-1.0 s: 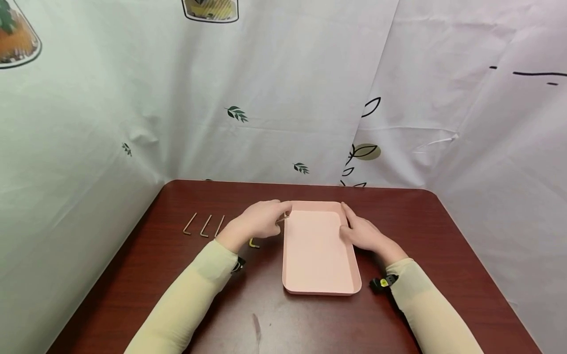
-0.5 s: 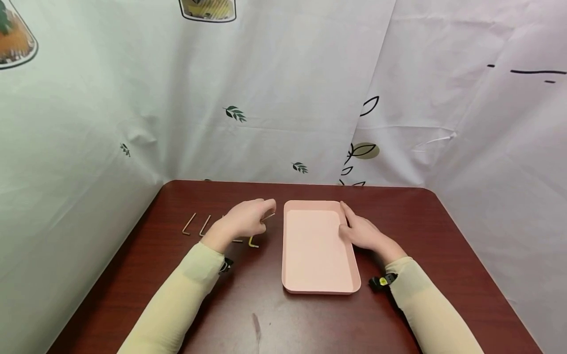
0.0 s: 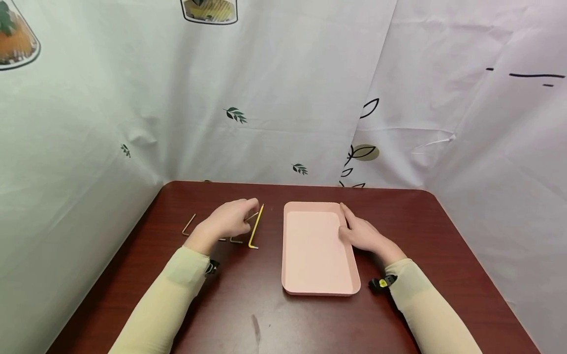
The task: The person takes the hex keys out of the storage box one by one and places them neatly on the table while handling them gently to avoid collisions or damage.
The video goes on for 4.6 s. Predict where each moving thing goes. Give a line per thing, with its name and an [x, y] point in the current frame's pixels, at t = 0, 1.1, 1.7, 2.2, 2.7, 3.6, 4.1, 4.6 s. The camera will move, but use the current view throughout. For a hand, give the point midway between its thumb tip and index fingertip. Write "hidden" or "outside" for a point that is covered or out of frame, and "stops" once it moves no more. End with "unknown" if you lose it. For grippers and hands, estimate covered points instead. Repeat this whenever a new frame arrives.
small silver hex key: [252, 217] [228, 217] [211, 213] [201, 211] [187, 212] [175, 216] stops
left hand: [242, 221] [220, 221] [203, 217] [192, 215] [180, 214] [168, 219] stops

